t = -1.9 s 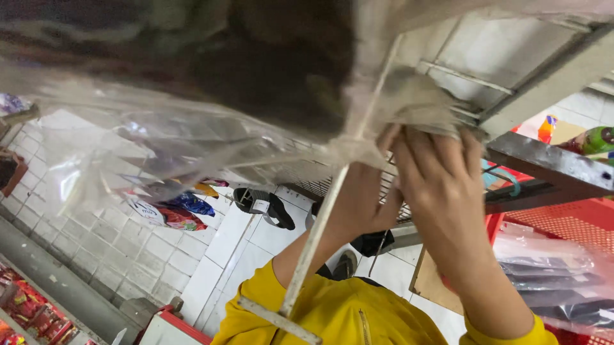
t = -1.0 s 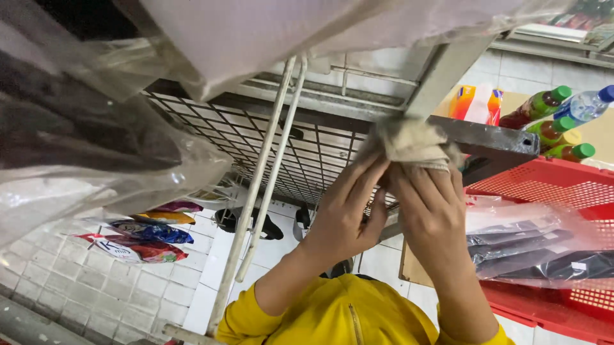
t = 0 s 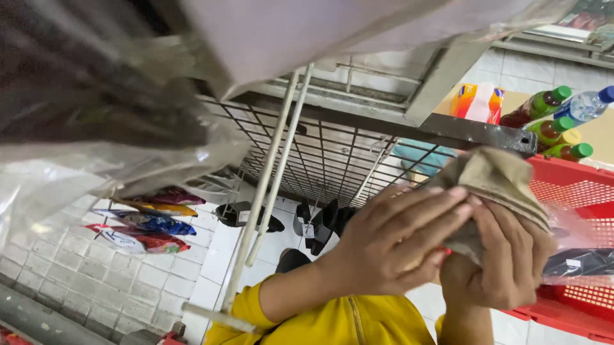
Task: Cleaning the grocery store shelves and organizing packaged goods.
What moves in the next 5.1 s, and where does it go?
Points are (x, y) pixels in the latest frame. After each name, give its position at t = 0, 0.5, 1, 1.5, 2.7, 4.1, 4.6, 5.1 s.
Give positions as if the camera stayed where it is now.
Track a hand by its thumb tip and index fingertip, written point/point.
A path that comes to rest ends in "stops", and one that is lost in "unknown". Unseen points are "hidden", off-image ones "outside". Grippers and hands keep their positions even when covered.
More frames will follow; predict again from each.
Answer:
beige cleaning cloth: (489, 192) (329, 129) (263, 116) (278, 185) (262, 255) (219, 91) (229, 84) (238, 98)
left hand: (443, 247)/(460, 208) (325, 165)/(327, 157) (263, 180)/(234, 149) (203, 231)/(179, 196) (220, 233)/(230, 220) (182, 181)/(198, 137) (169, 161)/(179, 116) (192, 187)/(193, 131)
right hand: (465, 219)/(470, 202) (328, 152)/(324, 155) (256, 136)/(248, 136) (301, 196)/(298, 174) (310, 248)/(300, 226) (204, 93)/(203, 78) (225, 81)/(215, 61) (212, 107)/(218, 101)

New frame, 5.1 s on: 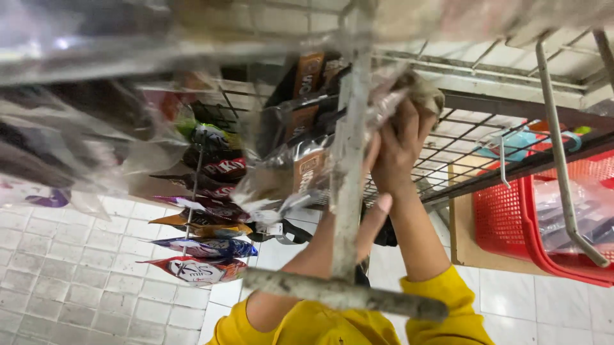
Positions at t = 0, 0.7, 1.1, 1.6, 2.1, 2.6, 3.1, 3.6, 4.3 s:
beige cleaning cloth: (414, 96) (483, 122) (526, 146) outside (554, 215) (344, 271) (248, 166) (258, 134) (298, 113)
left hand: (399, 198)/(378, 136) (395, 227)/(400, 190) (459, 245)/(470, 197) (506, 250)/(533, 206) (517, 285)/(534, 260) (294, 291)/(270, 270) (221, 266)/(196, 223) (224, 238)/(206, 191) (249, 225)/(227, 174)
right hand: (379, 108)/(374, 102) (459, 126)/(477, 112) (508, 164)/(510, 156) outside (547, 211)/(552, 207) (344, 272)/(335, 264) (248, 181)/(247, 165) (266, 150)/(249, 120) (307, 139)/(296, 110)

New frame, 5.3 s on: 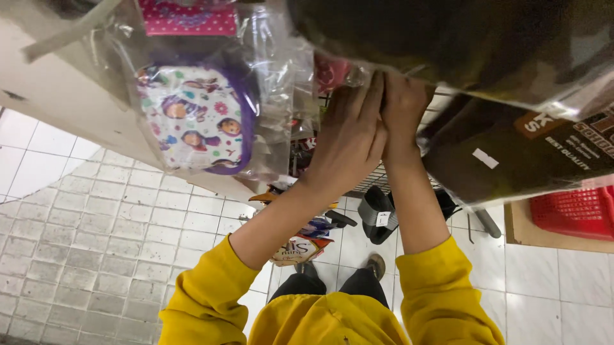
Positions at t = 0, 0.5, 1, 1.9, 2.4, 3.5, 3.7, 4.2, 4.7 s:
beige cleaning cloth: hidden hidden hidden (374, 115) (470, 215) outside outside outside outside
left hand: (381, 121)/(388, 76) (418, 138)/(426, 95) (354, 144)/(354, 106) (380, 182)/(372, 142) (446, 245)/(436, 203) outside outside outside outside
right hand: (400, 63)/(420, 50) (393, 96)/(403, 86) (357, 97)/(353, 91) (388, 153)/(382, 133) (477, 223)/(468, 204) outside outside outside outside

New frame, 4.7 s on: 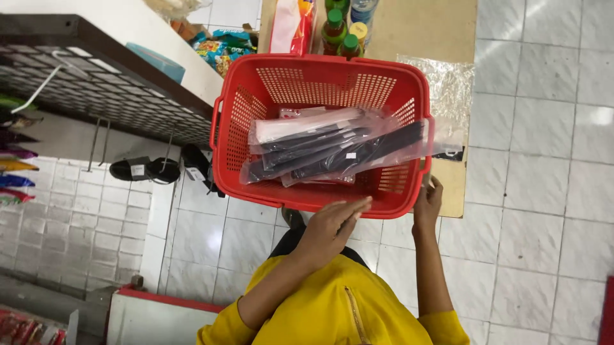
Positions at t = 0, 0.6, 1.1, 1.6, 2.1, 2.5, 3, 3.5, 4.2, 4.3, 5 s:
left hand: (356, 217)/(370, 198) (341, 261)/(342, 208) (55, 244)/(91, 201) outside (9, 78)/outside outside (7, 80)/(3, 57) (5, 76)/(1, 55) outside (0, 75)/(3, 59) (12, 111)/outside
right hand: (422, 185)/(435, 179) (321, 198)/(305, 169) (78, 305)/(74, 253) (74, 209)/(59, 187) (51, 66)/(55, 66) (40, 52)/(42, 68) (35, 49)/(31, 66) (59, 54)/(54, 71) (47, 52)/(46, 70) (45, 50)/(42, 68) (39, 84)/(39, 96)

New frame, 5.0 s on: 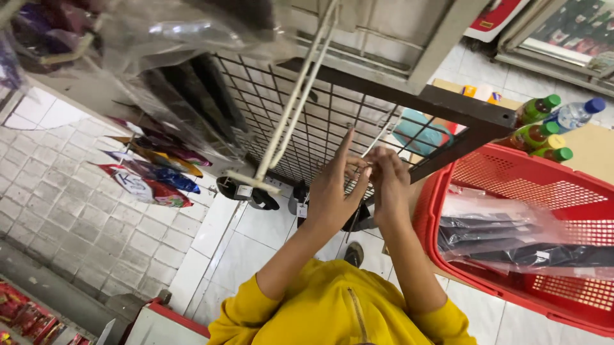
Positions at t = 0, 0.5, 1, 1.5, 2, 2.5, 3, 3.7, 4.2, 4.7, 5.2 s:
long bag of black cable ties: (545, 255) (545, 255) (545, 255) (545, 255) (545, 255) (545, 255) (545, 255) (545, 255) (546, 240) (567, 224) (455, 183)
left hand: (366, 170)/(354, 132) (324, 204)/(322, 172) (277, 174)/(246, 96) (266, 170)/(294, 101) (276, 158)/(286, 97) (306, 223)/(300, 164) (317, 203)/(326, 170) (485, 248)/(488, 226) (532, 259)/(541, 231) (566, 239)/(579, 226) (517, 227)/(514, 212)
right hand: (378, 147)/(370, 155) (355, 192)/(356, 177) (318, 81)/(290, 63) (321, 73)/(312, 59) (311, 73)/(292, 53) (302, 162)/(292, 130) (345, 242)/(331, 205) (493, 241)/(500, 221) (582, 248)/(591, 235) outside (599, 250)/(577, 237)

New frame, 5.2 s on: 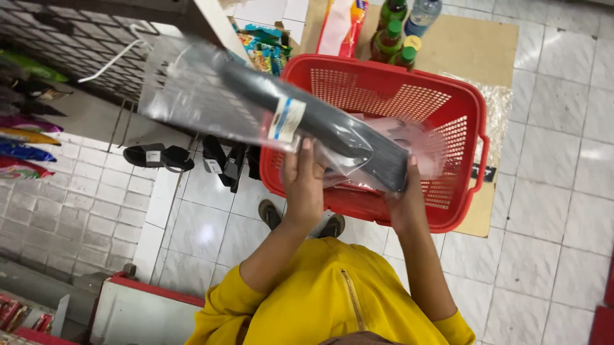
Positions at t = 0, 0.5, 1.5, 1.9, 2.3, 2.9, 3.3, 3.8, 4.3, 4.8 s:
long bag of black cable ties: (297, 117) (223, 174) (182, 160) (194, 140) (213, 112) (201, 98) (194, 96) stops
left hand: (303, 146)/(304, 131) (153, 225)/(155, 203) (99, 163)/(131, 178) (126, 128)/(157, 129) (164, 103)/(186, 96) (145, 87)/(139, 74) (155, 121)/(133, 103) (323, 179)/(331, 161) (325, 156)/(329, 151) (329, 150)/(330, 149)
right hand: (410, 157)/(400, 149) (315, 177)/(321, 157) (54, 123)/(62, 119) (55, 76)/(62, 82) (89, 56)/(96, 59) (113, 61)/(108, 50) (233, 119)/(228, 107) (357, 181)/(353, 170) (351, 184)/(347, 170) (347, 182)/(347, 168)

